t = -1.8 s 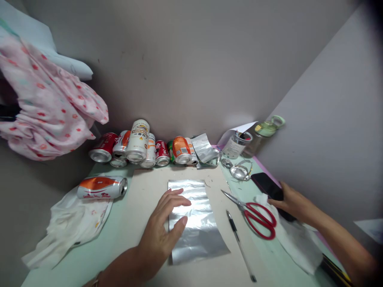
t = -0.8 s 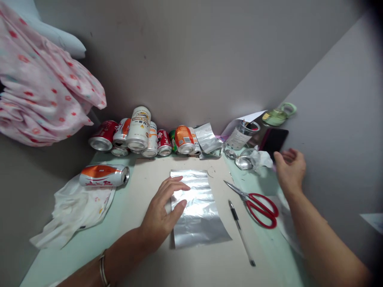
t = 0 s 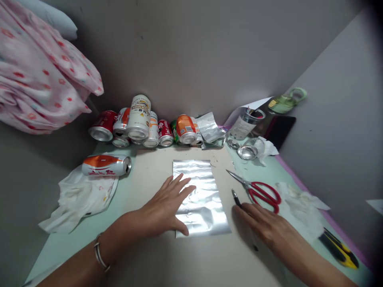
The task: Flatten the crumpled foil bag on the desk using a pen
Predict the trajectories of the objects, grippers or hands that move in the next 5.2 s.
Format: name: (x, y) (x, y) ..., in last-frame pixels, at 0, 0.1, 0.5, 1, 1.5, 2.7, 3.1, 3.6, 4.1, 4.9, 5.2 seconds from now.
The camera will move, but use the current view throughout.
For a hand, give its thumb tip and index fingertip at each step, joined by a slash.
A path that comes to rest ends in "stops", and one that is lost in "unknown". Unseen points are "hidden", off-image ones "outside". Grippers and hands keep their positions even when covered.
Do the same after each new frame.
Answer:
clear pen with black grip: (244, 218) (240, 222) (295, 229) (244, 208) (246, 224) (249, 229) (251, 230) (254, 229) (256, 226) (257, 228) (257, 230)
left hand: (186, 236)/(196, 189) (186, 238)/(197, 190) (188, 242)/(198, 193) (206, 248)/(212, 232) (209, 255)/(213, 237) (213, 253)/(213, 234) (213, 253)/(215, 231) (220, 271)/(217, 231) (224, 284)/(220, 231) stops
right hand: (256, 218)/(234, 214) (253, 218)/(235, 217) (269, 216)/(267, 222) (239, 206)/(232, 211) (225, 222)/(228, 231) (228, 221)/(230, 229) (231, 221)/(234, 231) (232, 219)/(236, 231) (234, 218)/(237, 229) (236, 219)/(238, 229) (234, 220)/(238, 232)

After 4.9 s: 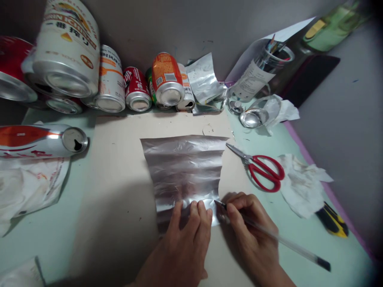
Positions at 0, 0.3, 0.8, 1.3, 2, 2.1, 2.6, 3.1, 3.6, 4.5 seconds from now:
silver foil sheet: (185, 180) (185, 181) (185, 179) (185, 178) (186, 177) (186, 177) (204, 169) (226, 194) (228, 193) (222, 191)
clear pen with black grip: (268, 233) (268, 238) (266, 237) (264, 236) (265, 235) (265, 235) (266, 265) (273, 273) (263, 216) (234, 221)
left hand: (209, 262)/(209, 211) (210, 263)/(209, 212) (209, 266)/(210, 212) (208, 265)/(211, 212) (209, 265)/(212, 212) (209, 264)/(212, 211) (204, 261)/(208, 215) (201, 229)/(206, 189) (191, 216)/(206, 179) (196, 219)/(207, 182)
right hand: (230, 203)/(232, 215) (228, 204)/(232, 219) (224, 207)/(229, 221) (223, 207)/(229, 223) (224, 206)/(229, 221) (225, 206)/(229, 221) (224, 212)/(211, 198) (222, 227)/(208, 215) (218, 194)/(217, 199) (200, 199)/(205, 213)

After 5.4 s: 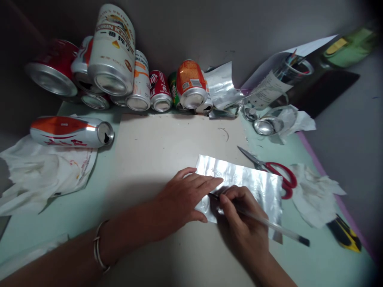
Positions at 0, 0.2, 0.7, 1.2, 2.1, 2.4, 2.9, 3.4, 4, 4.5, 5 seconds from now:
silver foil sheet: (238, 193) (236, 192) (237, 192) (237, 192) (237, 193) (238, 193) (237, 193) (231, 196) (215, 170) (197, 186) (196, 187)
clear pen with black grip: (259, 218) (260, 218) (255, 218) (258, 220) (256, 220) (255, 218) (256, 220) (277, 206) (285, 217) (291, 227) (282, 222)
left hand: (206, 223)/(221, 184) (206, 223)/(221, 184) (206, 224)/(221, 184) (207, 224)/(223, 184) (208, 219)/(223, 184) (208, 219)/(224, 184) (208, 222)/(223, 184) (209, 217)/(221, 182) (203, 211)/(205, 194) (217, 227)/(224, 210) (221, 228)/(228, 210)
right hand: (221, 194)/(224, 205) (224, 192)/(226, 202) (221, 195)/(224, 207) (225, 191)/(225, 201) (223, 191)/(225, 201) (221, 194)/(224, 207) (224, 191)/(225, 201) (245, 183)/(246, 195) unknown

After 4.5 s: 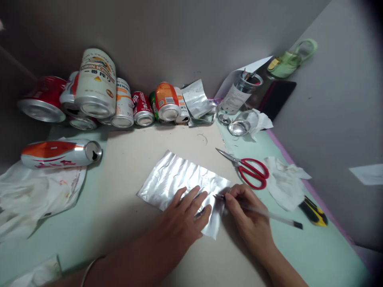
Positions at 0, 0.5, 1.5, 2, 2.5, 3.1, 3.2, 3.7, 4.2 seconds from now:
clear pen with black grip: (259, 210) (252, 208) (254, 204) stops

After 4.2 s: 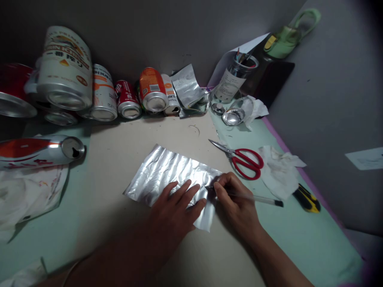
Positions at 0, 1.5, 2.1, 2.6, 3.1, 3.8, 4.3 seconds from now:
clear pen with black grip: (244, 196) (245, 196) (245, 196) (246, 194) (246, 194) (245, 195) (254, 189)
left hand: (195, 214)/(204, 200) (195, 213)/(203, 200) (195, 213)/(204, 201) (196, 217)/(204, 201) (196, 215)/(204, 202) (196, 218)/(205, 202) (196, 224)/(203, 202)
right hand: (217, 183)/(221, 193) (215, 184)/(222, 194) (216, 184)/(223, 195) (217, 184)/(224, 195) (218, 184)/(225, 196) (218, 184)/(225, 196) (225, 176)/(223, 183)

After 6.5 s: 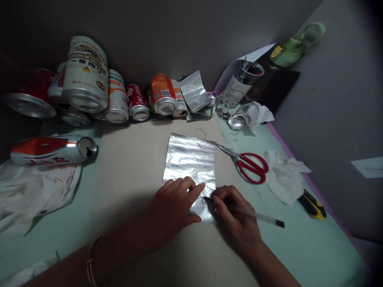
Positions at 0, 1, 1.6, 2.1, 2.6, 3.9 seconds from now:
silver foil sheet: (190, 176) (190, 176) (190, 176) (190, 175) (191, 175) (182, 175)
clear pen with black grip: (244, 211) (244, 212) (238, 218) (238, 213) (240, 215) (241, 219)
right hand: (215, 197)/(219, 207) (216, 197)/(221, 209) (209, 202)/(214, 213) stops

